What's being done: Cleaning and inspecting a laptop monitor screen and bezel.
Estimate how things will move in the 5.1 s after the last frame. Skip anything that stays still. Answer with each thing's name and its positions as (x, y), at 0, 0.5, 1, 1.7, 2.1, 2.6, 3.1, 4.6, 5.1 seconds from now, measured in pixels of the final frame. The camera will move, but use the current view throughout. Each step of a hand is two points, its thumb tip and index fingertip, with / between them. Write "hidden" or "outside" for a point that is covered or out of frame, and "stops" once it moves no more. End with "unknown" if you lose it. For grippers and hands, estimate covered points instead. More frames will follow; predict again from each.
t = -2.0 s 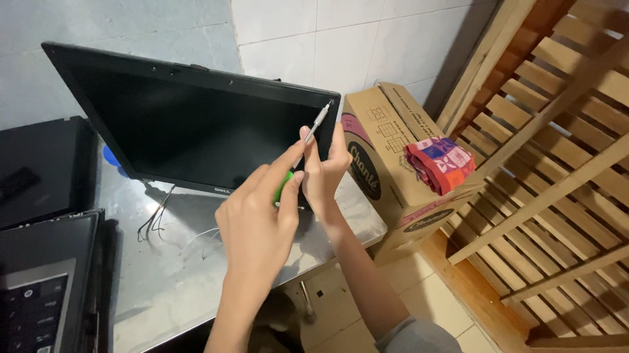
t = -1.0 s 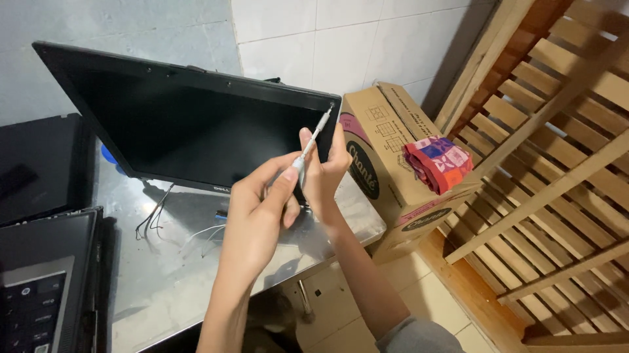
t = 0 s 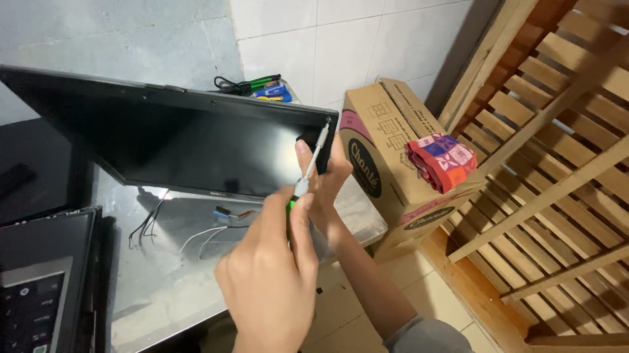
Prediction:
black Dell laptop screen: (187, 139) (181, 142) (182, 145) (235, 128) (237, 133) (235, 134) (238, 134) (223, 148) (223, 152)
green-handled screwdriver: (303, 184) (295, 184) (299, 191) outside outside outside outside (101, 176) (118, 199)
left hand: (297, 202)/(286, 193) (300, 203)/(280, 201) (308, 204)/(281, 204) outside outside outside outside (98, 183)/(103, 168) (126, 223)/(100, 186)
right hand: (302, 141)/(309, 147) (300, 140)/(311, 151) (300, 146)/(309, 153) (329, 89)/(325, 96) (329, 85)/(318, 84) (330, 86)/(320, 90) (337, 87)/(332, 95) (333, 101)/(323, 107) (341, 127)/(333, 120)

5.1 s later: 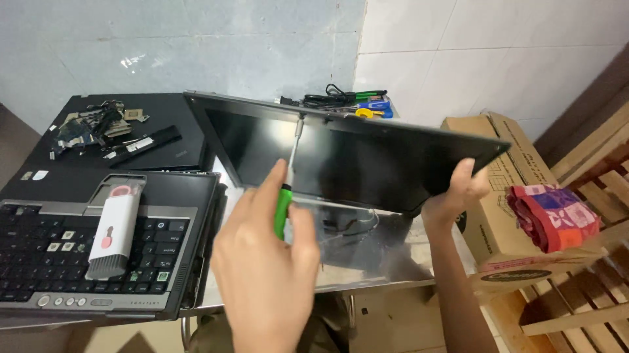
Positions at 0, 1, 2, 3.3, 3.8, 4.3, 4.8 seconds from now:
green-handled screwdriver: (288, 181) (271, 160) (264, 151) (258, 161) (324, 182) (339, 183) (338, 184)
left hand: (291, 203)/(277, 167) (263, 163)/(247, 168) (264, 161)/(235, 158) (261, 176)/(249, 197) (323, 198)/(319, 173) (337, 204)/(319, 182) (335, 182)/(313, 196)
right hand: (467, 162)/(455, 153) (465, 165)/(448, 169) (459, 171)/(443, 174) (460, 177)/(447, 187) (458, 174)/(445, 173) (459, 177)/(446, 188) (459, 181)/(444, 183)

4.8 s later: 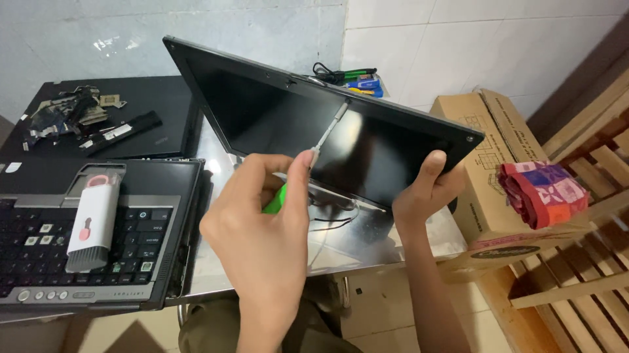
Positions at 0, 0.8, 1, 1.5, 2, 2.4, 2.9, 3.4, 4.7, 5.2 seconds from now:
black Dell laptop screen: (313, 129) (313, 130) (312, 132) (311, 129) (312, 130) (314, 131) (316, 132) (315, 133) (424, 133) (348, 161)
green-handled screwdriver: (311, 159) (307, 155) (303, 156) (308, 155) (312, 156) (311, 156) (312, 159) (309, 161) (245, 240) (202, 191)
left hand: (307, 157)/(285, 173) (309, 167)/(285, 178) (299, 161)/(270, 164) (310, 170)/(279, 171) (311, 181)/(285, 176) (314, 169)/(282, 166) (314, 174)/(285, 181) (315, 172)/(280, 180) (224, 226)/(283, 261) (210, 162)/(238, 162)
right hand: (441, 155)/(428, 158) (442, 153)/(430, 157) (442, 153)/(429, 155) (441, 149)/(428, 162) (442, 150)/(429, 165) (441, 150)/(430, 168) (443, 155)/(429, 161) (442, 156)/(429, 163) (559, 113)/(549, 109) (498, 109)/(471, 114)

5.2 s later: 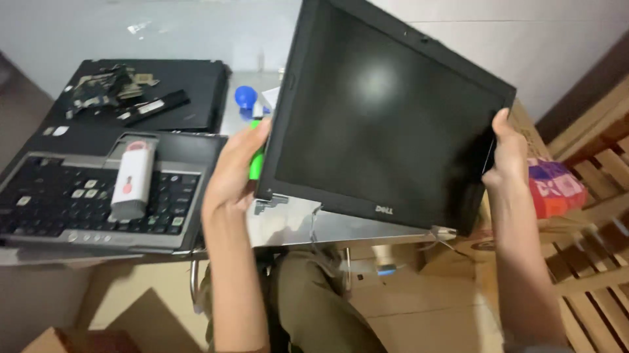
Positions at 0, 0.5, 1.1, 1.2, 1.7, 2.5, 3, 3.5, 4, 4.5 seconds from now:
black Dell laptop screen: (385, 120) (354, 163) (342, 185) (341, 183) (344, 184) (354, 186) (368, 172) (360, 173) (351, 173) (351, 173)
green-handled screwdriver: (258, 142) (236, 140) (257, 138) (264, 116) (285, 101) stops
white and pink cleaning brush: (134, 178) (134, 178) (134, 178) (134, 178) (134, 178) (213, 226) (254, 239) (252, 261) (239, 221) (271, 190)
left hand: (264, 120)/(283, 126) (264, 151)/(248, 151) (265, 148)/(248, 147) (268, 123)/(254, 127) (271, 132)/(250, 108) (201, 208)/(216, 200) (281, 245)/(257, 229) (266, 252)/(254, 244) (258, 210)/(247, 208) (275, 165)/(263, 156)
right hand: (511, 105)/(485, 109) (445, 174)/(439, 167) (418, 175)/(418, 176) (418, 175)/(417, 177) (426, 171)/(418, 175) (426, 177)/(432, 173) (437, 180)/(449, 186) (433, 181)/(440, 188) (409, 190)/(421, 173) (272, 212)/(280, 172)

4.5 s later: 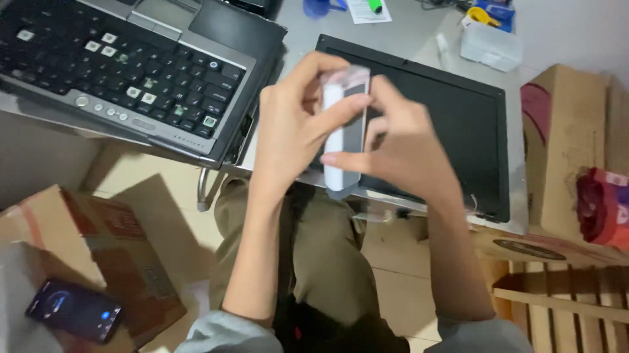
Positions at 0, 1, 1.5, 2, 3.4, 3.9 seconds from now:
white and pink cleaning brush: (345, 130) (323, 112) (325, 83) (335, 63) (332, 112) (317, 117)
left hand: (366, 97)/(349, 77) (199, 61)/(220, 75) (214, 66)/(231, 77) (206, 65)/(225, 79) stops
right hand: (330, 155)/(355, 106) (292, 144)/(315, 126) (295, 117)/(314, 87) (303, 96)/(323, 55) (299, 139)/(323, 122) (296, 149)/(312, 123)

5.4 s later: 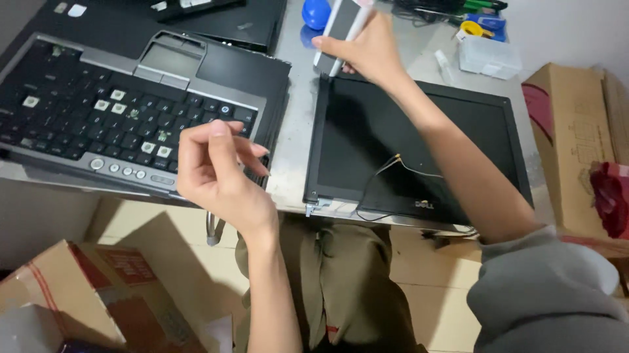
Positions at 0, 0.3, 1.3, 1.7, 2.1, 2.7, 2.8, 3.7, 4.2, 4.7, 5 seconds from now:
white and pink cleaning brush: (343, 31) (384, 32) (444, 60) (548, 78) (543, 85) (545, 160) (548, 188) (545, 172) (542, 144) (544, 124) (536, 114)
left hand: (214, 125)/(231, 131) (211, 126)/(230, 135) (215, 126)/(233, 137) (222, 123)/(238, 135) (228, 127)/(240, 139) (243, 130)/(252, 136) (241, 129)/(251, 137) (246, 131)/(257, 138) (248, 132)/(257, 139) (252, 128)/(260, 139) (254, 128)/(263, 141)
right hand: (321, 40)/(338, 35) (358, 35)/(377, 22) (428, 65)/(435, 69) (523, 80)/(536, 81) (522, 89)/(532, 92) (526, 159)/(537, 149) (526, 188)/(535, 176) (518, 174)/(536, 164) (506, 157)/(534, 144) (509, 135)/(527, 123) (500, 126)/(522, 112)

